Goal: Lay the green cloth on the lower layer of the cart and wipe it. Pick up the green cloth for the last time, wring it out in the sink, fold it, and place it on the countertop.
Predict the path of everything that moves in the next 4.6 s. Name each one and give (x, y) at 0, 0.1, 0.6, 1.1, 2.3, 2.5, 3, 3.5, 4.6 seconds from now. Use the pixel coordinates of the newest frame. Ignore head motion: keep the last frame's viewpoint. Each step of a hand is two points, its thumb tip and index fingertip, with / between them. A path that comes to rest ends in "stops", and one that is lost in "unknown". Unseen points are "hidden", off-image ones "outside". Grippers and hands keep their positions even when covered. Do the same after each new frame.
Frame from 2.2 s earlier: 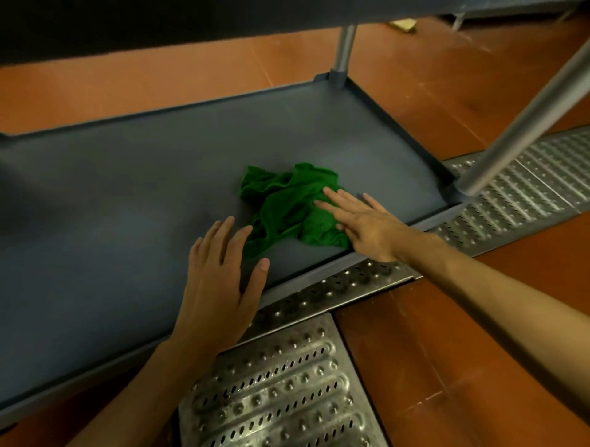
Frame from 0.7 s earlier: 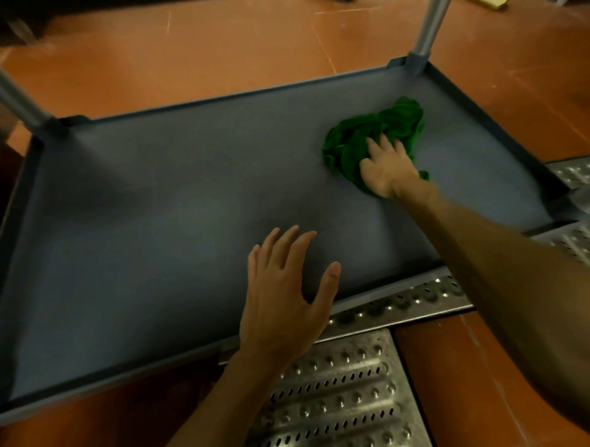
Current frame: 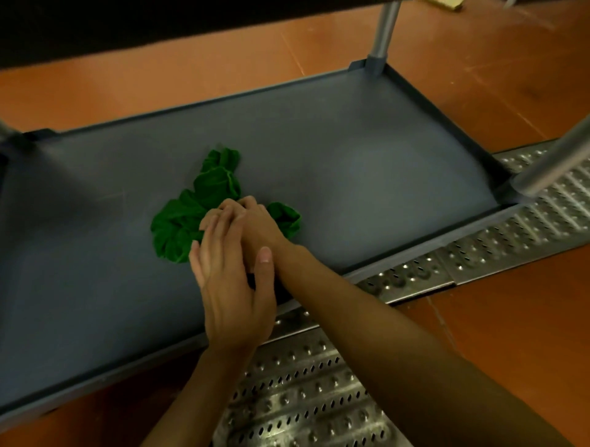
green cloth: (207, 205) (212, 208) (295, 204) (414, 174) (206, 217) (203, 234) hidden hidden hidden
left hand: (257, 245)/(240, 213) (256, 244)/(239, 212) (260, 245)/(237, 215) (256, 245)/(233, 217) (220, 238)/(209, 214) (160, 247)/(163, 233) unknown
right hand: (218, 227)/(216, 221) (223, 241)/(226, 233) (314, 233)/(317, 205) (452, 195)/(463, 166) (205, 258)/(197, 242) (198, 297)/(205, 246) unknown

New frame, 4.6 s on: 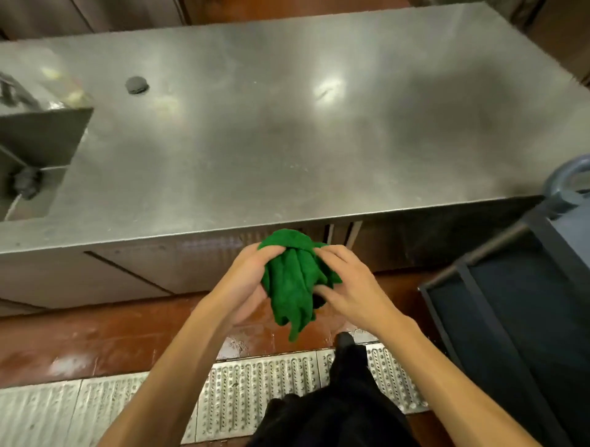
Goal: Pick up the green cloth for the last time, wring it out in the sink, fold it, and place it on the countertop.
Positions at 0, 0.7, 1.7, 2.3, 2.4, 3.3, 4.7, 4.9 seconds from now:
green cloth: (295, 277) (62, 210) outside outside outside outside outside outside
left hand: (282, 248)/(299, 247) (8, 202)/(61, 203) outside outside outside outside outside outside
right hand: (314, 287)/(309, 252) (41, 164)/(1, 152) outside outside outside outside outside outside

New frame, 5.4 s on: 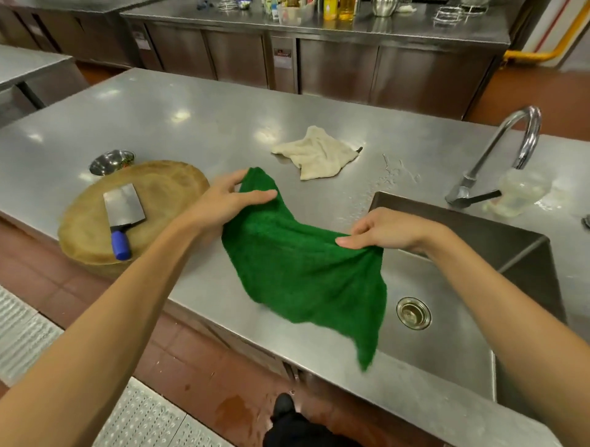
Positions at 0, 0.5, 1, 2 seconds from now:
green cloth: (304, 267) (285, 219) (277, 194) (271, 265)
left hand: (277, 195)/(272, 187) (258, 173)/(260, 173) (239, 142)/(236, 132) (243, 218)/(251, 212)
right hand: (336, 243)/(351, 256) (337, 210)/(367, 208) (325, 150)/(342, 147) (322, 253)/(326, 247)

